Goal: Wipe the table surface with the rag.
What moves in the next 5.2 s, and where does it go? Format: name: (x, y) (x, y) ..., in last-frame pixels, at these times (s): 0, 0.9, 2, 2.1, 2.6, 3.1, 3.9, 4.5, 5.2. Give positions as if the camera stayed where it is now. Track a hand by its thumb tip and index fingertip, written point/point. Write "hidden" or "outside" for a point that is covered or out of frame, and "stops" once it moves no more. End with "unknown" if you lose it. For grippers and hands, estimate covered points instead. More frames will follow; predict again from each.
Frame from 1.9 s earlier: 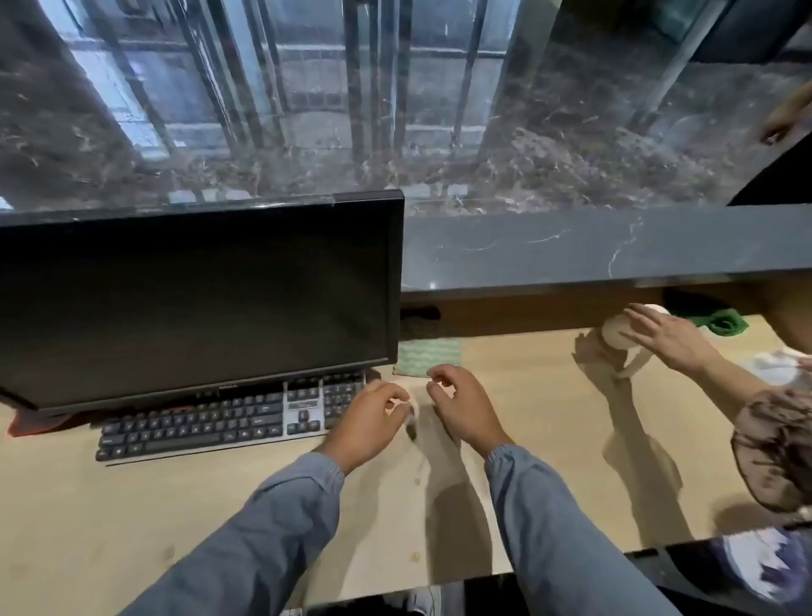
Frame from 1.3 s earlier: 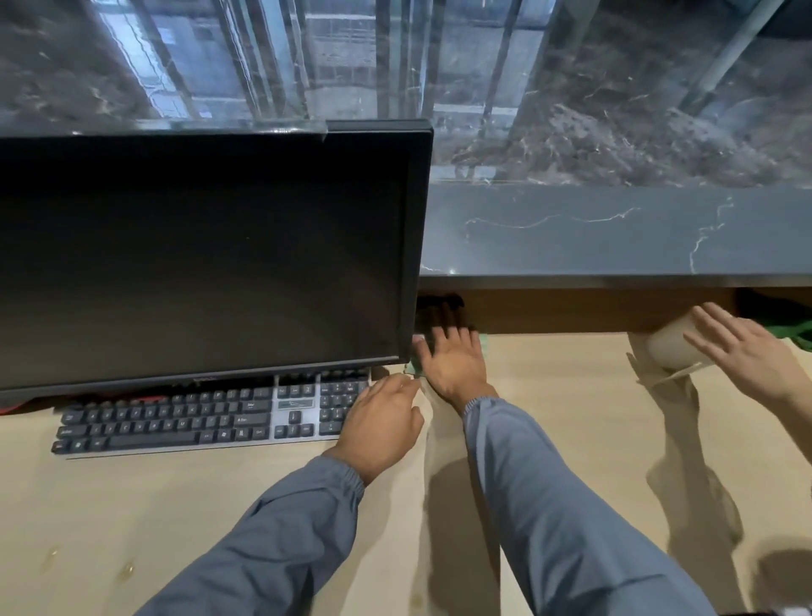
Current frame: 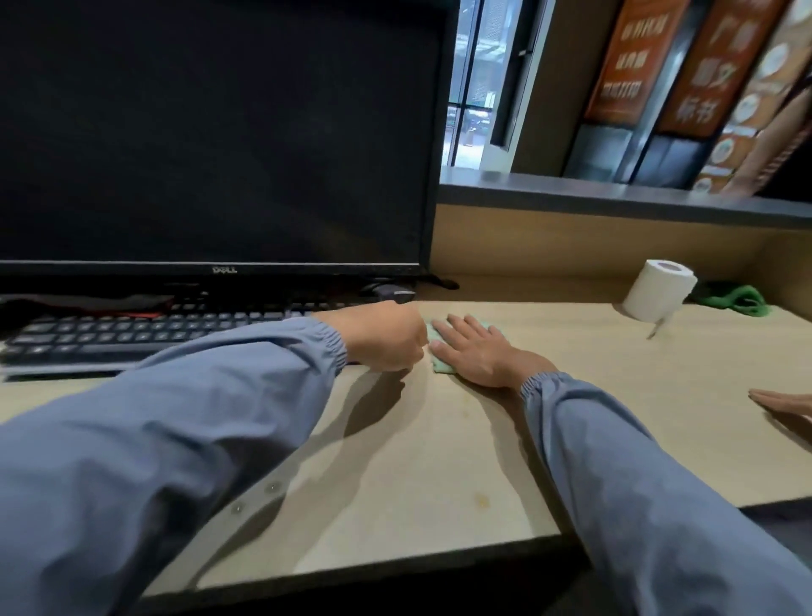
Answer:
light green rag: (462, 348) (515, 476) (457, 405) (453, 387) (431, 323) (446, 309) (428, 375) (449, 501) (382, 408)
left hand: (415, 341)/(414, 344) (418, 473)/(425, 446) (421, 491)/(405, 485) (424, 489)/(408, 484) (429, 478)/(407, 457) (417, 470)/(399, 458) (390, 527)/(381, 540) (324, 601)/(325, 568) (324, 593)/(328, 553)
right hand: (434, 343)/(436, 319) (486, 470)/(471, 419) (423, 405)/(423, 367) (421, 386)/(419, 353) (411, 323)/(414, 304) (430, 307)/(438, 296) (401, 375)/(397, 346) (409, 501)/(400, 441) (341, 409)/(348, 371)

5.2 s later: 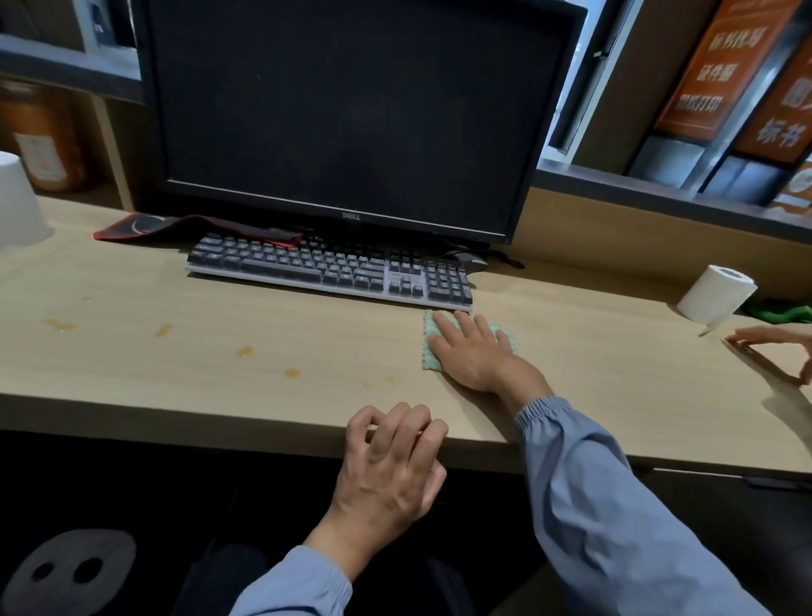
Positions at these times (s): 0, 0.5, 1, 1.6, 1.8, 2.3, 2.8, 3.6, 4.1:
light green rag: (466, 342) (467, 344) (482, 404) (555, 406) (557, 411) (582, 415) (581, 407) (526, 290) (517, 284)
left hand: (429, 448)/(435, 420) (424, 444)/(434, 417) (420, 454)/(426, 420) (434, 455)/(448, 412) (434, 464)/(449, 414) (447, 457)/(455, 434) (500, 417)/(481, 417) (502, 388)/(484, 386) (503, 392)/(481, 392)
right hand: (435, 335)/(438, 311) (435, 339)/(436, 311) (448, 399)/(443, 358) (528, 396)/(522, 361) (529, 402)/(523, 365) (565, 409)/(553, 372) (552, 400)/(549, 365) (509, 285)/(512, 275) (504, 277)/(505, 270)

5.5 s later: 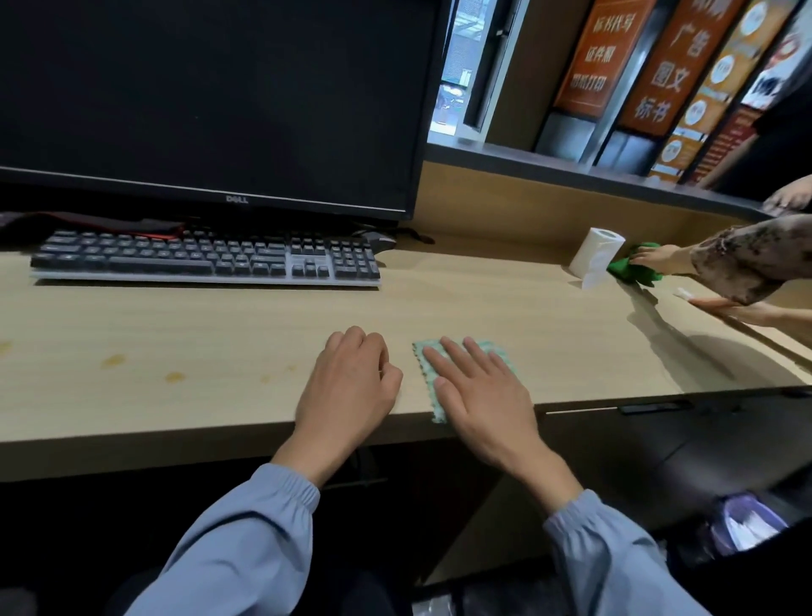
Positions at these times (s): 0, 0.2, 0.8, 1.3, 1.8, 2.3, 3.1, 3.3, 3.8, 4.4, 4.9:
light green rag: (464, 378) (441, 382) (468, 380) (436, 369) (418, 277) (415, 278) (392, 383) (365, 369) (339, 311) (337, 355) (320, 346)
left hand: (387, 359)/(382, 365) (381, 353)/(376, 356) (382, 357)/(376, 361) (383, 356)/(376, 359) (380, 354)/(374, 362) (378, 355)/(371, 365) (270, 424)/(269, 412) (274, 434)/(271, 406) (267, 434)/(271, 404) (256, 445)/(260, 409) (221, 455)/(218, 410)
right hand: (443, 377)/(426, 342) (412, 382)/(402, 354) (446, 381)/(441, 352) (411, 364)/(406, 328) (400, 274)/(401, 259) (397, 277)/(397, 260) (363, 382)/(356, 342) (334, 368)/(331, 331) (310, 310)/(315, 284) (305, 357)/(307, 319) (284, 346)/(291, 311)

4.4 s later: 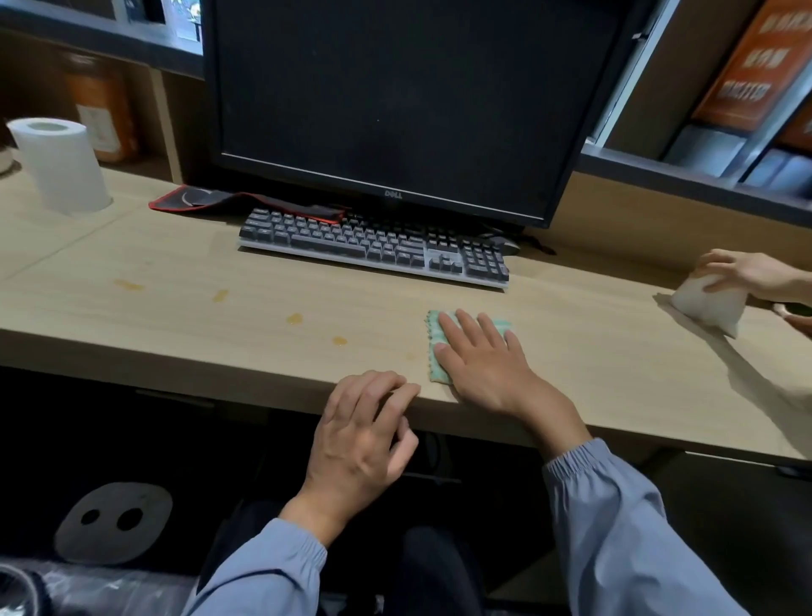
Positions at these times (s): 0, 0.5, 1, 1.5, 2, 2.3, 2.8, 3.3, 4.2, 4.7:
light green rag: (469, 348) (453, 337) (435, 304) (434, 366) (411, 309) (404, 297) (394, 357) (373, 321) (371, 335) (381, 359)
left hand: (394, 414)/(403, 382) (364, 415)/(371, 376) (362, 408)/(369, 372) (349, 415)/(364, 377) (301, 395)/(307, 359) (302, 391)/(308, 359) (297, 399)/(307, 360) stops
right hand: (442, 344)/(443, 310) (424, 331)/(429, 300) (409, 300)/(415, 276) (402, 363)/(404, 322) (383, 303)/(389, 278) (377, 292)/(385, 269) (361, 355)/(365, 315) (339, 318)/(348, 287) (337, 332)/(342, 298) (346, 356)/(349, 315)

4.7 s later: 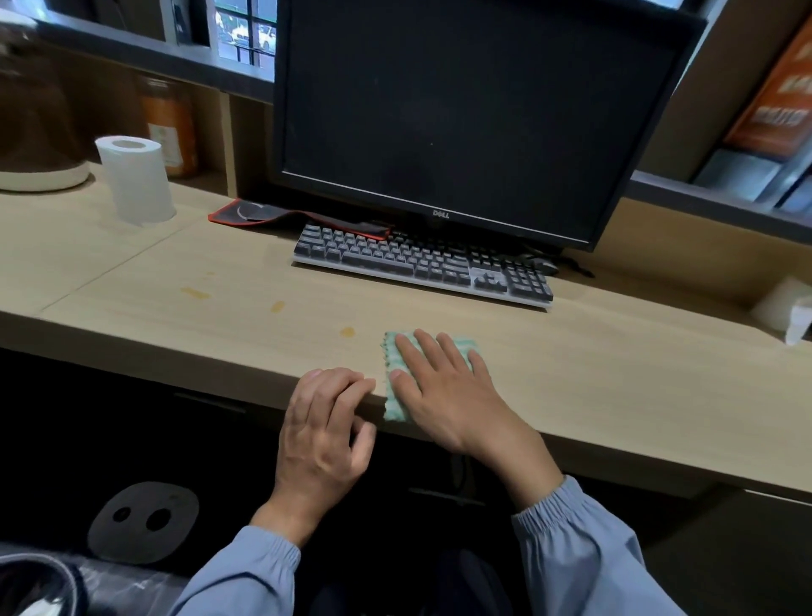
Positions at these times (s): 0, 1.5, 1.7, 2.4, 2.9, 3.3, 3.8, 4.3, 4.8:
light green rag: (431, 376) (432, 376) (481, 388) (417, 369) (529, 386) (614, 364) (477, 328) (411, 357) (377, 327)
left hand: (352, 410)/(362, 375) (350, 405)/(360, 372) (350, 406)/(360, 372) (353, 415)/(356, 372) (344, 407)/(353, 373) (350, 408)/(358, 374) (355, 407)/(361, 373) (311, 407)/(324, 364) (265, 387)/(269, 346)
right hand: (400, 371)/(400, 331) (401, 370)/(399, 331) (454, 381)/(448, 344) (377, 363)/(386, 325) (500, 378)/(501, 345) (586, 356)/(591, 336) (452, 323)/(455, 299) (377, 354)/(381, 319) (344, 321)/(349, 293)

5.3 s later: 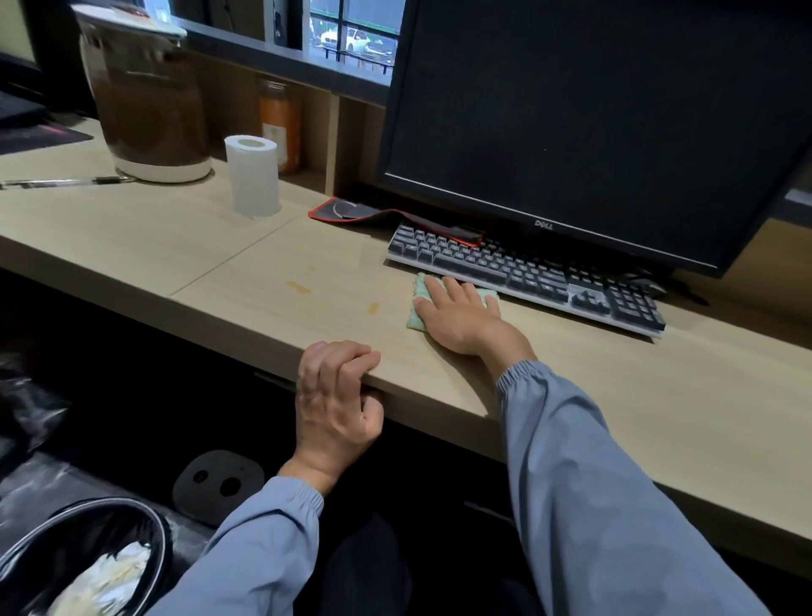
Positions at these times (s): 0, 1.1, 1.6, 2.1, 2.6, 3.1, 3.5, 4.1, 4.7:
light green rag: (452, 305) (439, 305) (443, 317) (456, 379) (443, 321) (442, 313) (455, 372) (429, 313) (438, 366)
right hand: (422, 298)/(430, 275) (409, 297)/(417, 274) (414, 308)/(421, 284) (423, 369)/(426, 329) (413, 312)/(422, 286) (412, 303)/(417, 278) (425, 365)/(423, 322) (398, 303)/(411, 280) (402, 359)/(411, 318)

